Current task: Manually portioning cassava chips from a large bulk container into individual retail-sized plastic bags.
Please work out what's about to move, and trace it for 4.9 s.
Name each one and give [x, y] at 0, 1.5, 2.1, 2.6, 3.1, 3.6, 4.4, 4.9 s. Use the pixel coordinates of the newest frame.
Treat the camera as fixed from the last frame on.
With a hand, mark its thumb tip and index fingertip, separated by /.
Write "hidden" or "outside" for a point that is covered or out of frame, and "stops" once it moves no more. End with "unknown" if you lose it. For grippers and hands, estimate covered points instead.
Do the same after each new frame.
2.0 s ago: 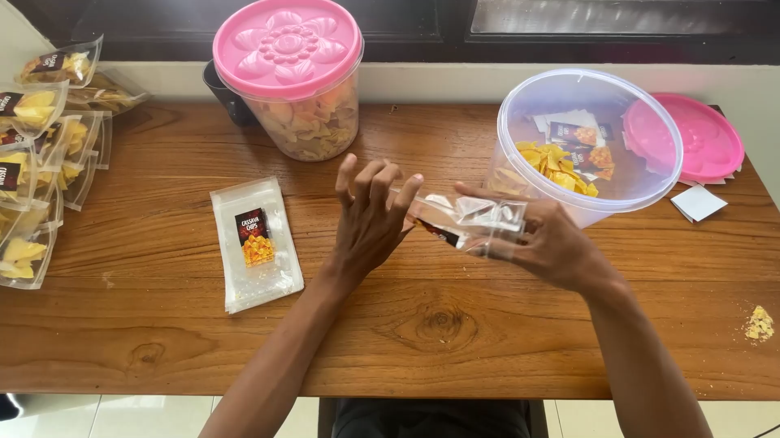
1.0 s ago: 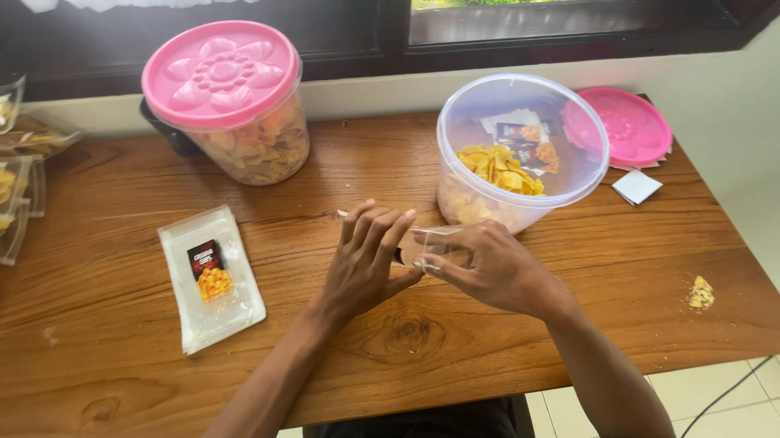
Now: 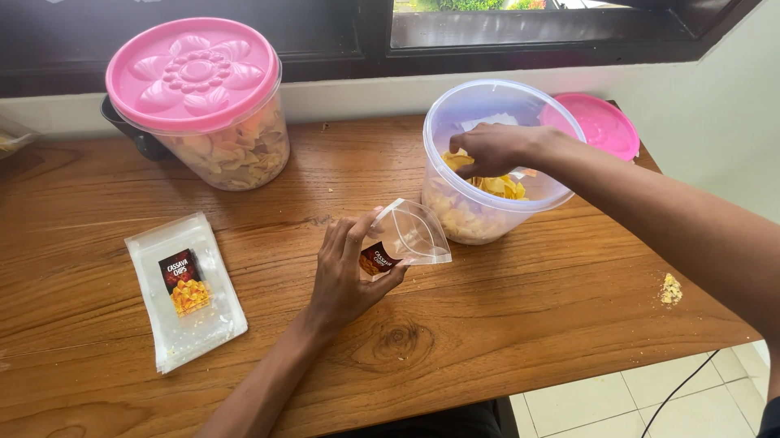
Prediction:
handful of yellow cassava chips: hidden [481, 147] [448, 199] [449, 215] [446, 230] [438, 214] [425, 212] [420, 206]
left hand: [403, 261]/[380, 213] [403, 260]/[370, 204] [413, 267]/[372, 205] [412, 273]/[369, 205] [414, 274]/[372, 202] [417, 271]/[375, 211] [412, 258]/[359, 216] [411, 260]/[362, 218]
right hand: [455, 174]/[458, 154] [482, 162]/[477, 152] [474, 212]/[449, 187] [478, 226]/[449, 214] [469, 243]/[446, 235] [456, 220]/[433, 207] [429, 226]/[439, 209] [422, 220]/[414, 208]

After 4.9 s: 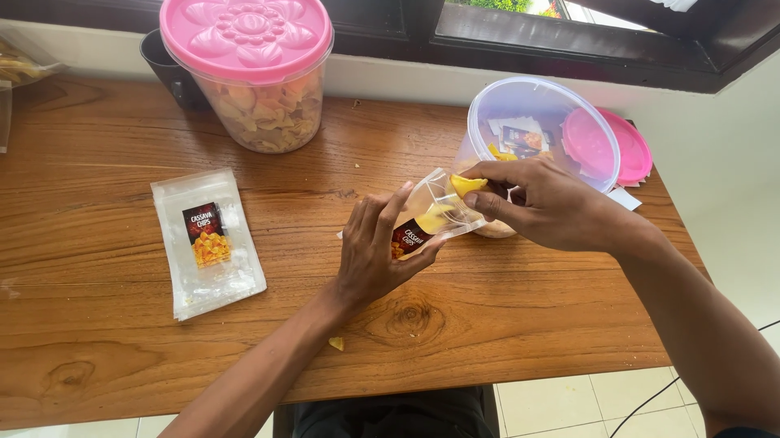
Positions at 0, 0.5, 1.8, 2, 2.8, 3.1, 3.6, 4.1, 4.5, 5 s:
clear cassava chips pouch: [427, 219] [398, 196] [408, 207] [408, 216] [425, 238] [429, 233] [433, 251] [420, 247] [417, 219] [418, 221]
left hand: [442, 240]/[407, 190] [421, 214]/[366, 162] [433, 233]/[384, 162] [431, 230]/[398, 162] [440, 259]/[453, 214] [421, 223]/[456, 201] [435, 233]/[463, 209] [420, 230]/[443, 208] [436, 238]/[410, 187] [438, 246]/[406, 191]
right hand: [468, 199]/[455, 189] [454, 209]/[455, 224] [459, 196]/[440, 183] [434, 218]/[443, 202] [436, 267]/[408, 236] [442, 255]/[421, 235] [474, 224]/[483, 268] [477, 192]/[488, 245] [523, 122]/[518, 139] [472, 208]/[469, 178]

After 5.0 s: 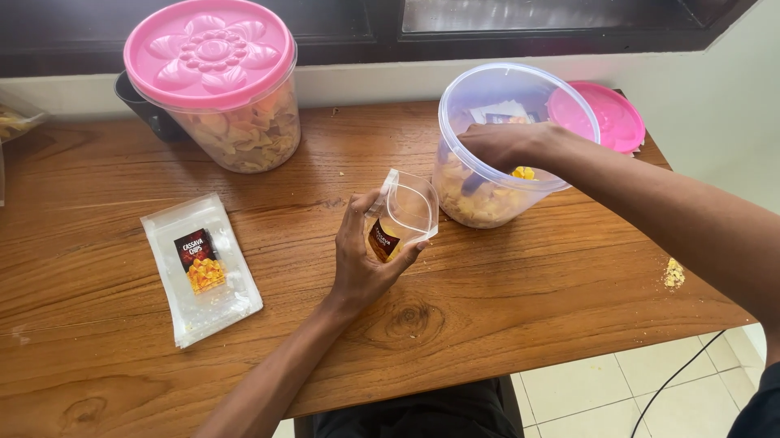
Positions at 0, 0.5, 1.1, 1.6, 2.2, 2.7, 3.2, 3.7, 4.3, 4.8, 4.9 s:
handful of yellow cassava chips: hidden hidden hidden hidden hidden [488, 141] [515, 133] [450, 175] [385, 224] hidden hidden
left hand: [422, 244]/[383, 194] [424, 244]/[388, 194] [424, 244]/[388, 196] [425, 248]/[389, 197] [426, 247]/[390, 196] [422, 239]/[383, 193] [428, 241]/[389, 195] [434, 240]/[384, 197] [422, 239]/[364, 197] [435, 252]/[379, 214] [436, 249]/[380, 213]
right hand: [456, 201]/[452, 171] [460, 197]/[456, 174] [465, 195]/[459, 177] [461, 190]/[455, 178] [468, 182]/[461, 175] [487, 156]/[482, 142] [507, 149]/[509, 144] [446, 200]/[445, 183] [463, 103]/[458, 97] [506, 182]/[475, 145] [505, 183]/[481, 149]

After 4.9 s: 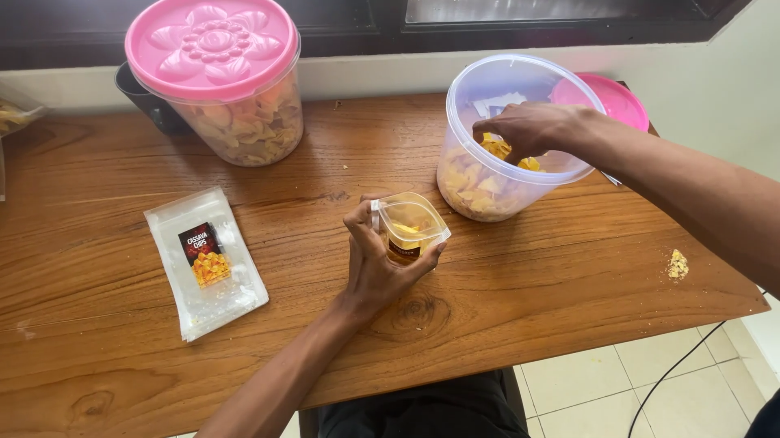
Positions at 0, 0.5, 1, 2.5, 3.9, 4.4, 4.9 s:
handful of yellow cassava chips: hidden hidden hidden [508, 136] [425, 205] [414, 215] [418, 215]
right hand: [510, 177]/[484, 142] [516, 171]/[475, 148] [522, 169]/[509, 153] [510, 135]/[499, 133] [420, 203]/[411, 197] [421, 209]/[404, 210] [427, 212]/[410, 203]

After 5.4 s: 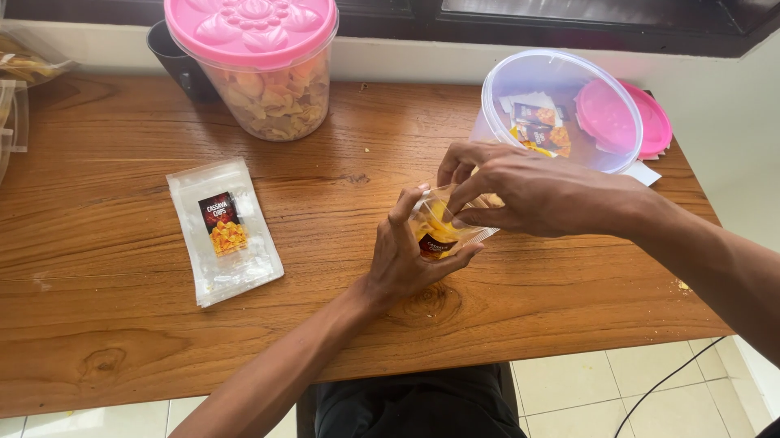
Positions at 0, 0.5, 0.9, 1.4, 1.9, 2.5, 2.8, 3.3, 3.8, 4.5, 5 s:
handful of yellow cassava chips: hidden hidden hidden hidden hidden hidden hidden hidden [520, 139] [471, 196] [475, 201]
left hand: [479, 244]/[422, 193] [482, 248]/[426, 188] [478, 245]/[423, 186] [473, 239]/[428, 182] [470, 240]/[435, 182] [473, 243]/[424, 209] [481, 241]/[437, 199] [475, 239]/[437, 195] [473, 238]/[432, 191] [476, 247]/[434, 199] [472, 246]/[428, 197]
right hand: [458, 223]/[454, 226] [465, 217]/[432, 228] [452, 200]/[459, 236] [470, 204]/[452, 216] [464, 224]/[480, 252] [530, 143]/[515, 137] [524, 171]/[525, 169] [527, 183]/[539, 180] [533, 176]/[525, 158] [480, 197]/[462, 198] [479, 209]/[474, 205]

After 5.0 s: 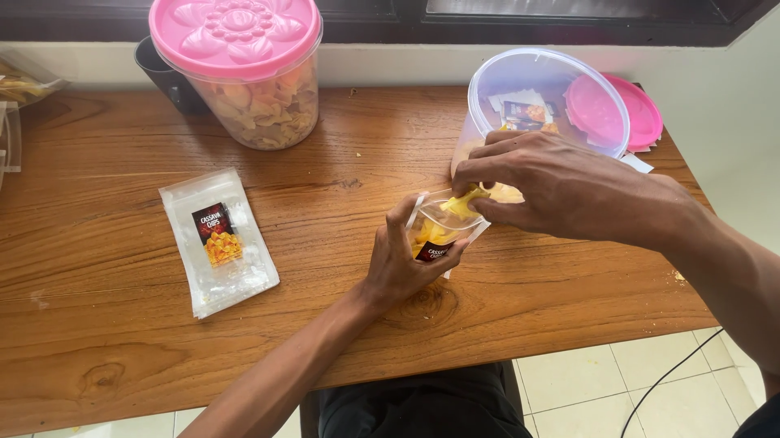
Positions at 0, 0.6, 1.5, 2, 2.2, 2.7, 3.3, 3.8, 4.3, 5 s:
handful of yellow cassava chips: [463, 202] [459, 207] [440, 226] hidden hidden hidden hidden hidden hidden hidden
right hand: [467, 209]/[462, 206] [461, 201]/[452, 203] [463, 233]/[445, 209] [457, 245]/[426, 204] [450, 244]/[418, 192] [451, 238]/[423, 194] [463, 245]/[427, 200] [459, 240]/[429, 187] [465, 234]/[443, 177] [472, 250]/[419, 195]

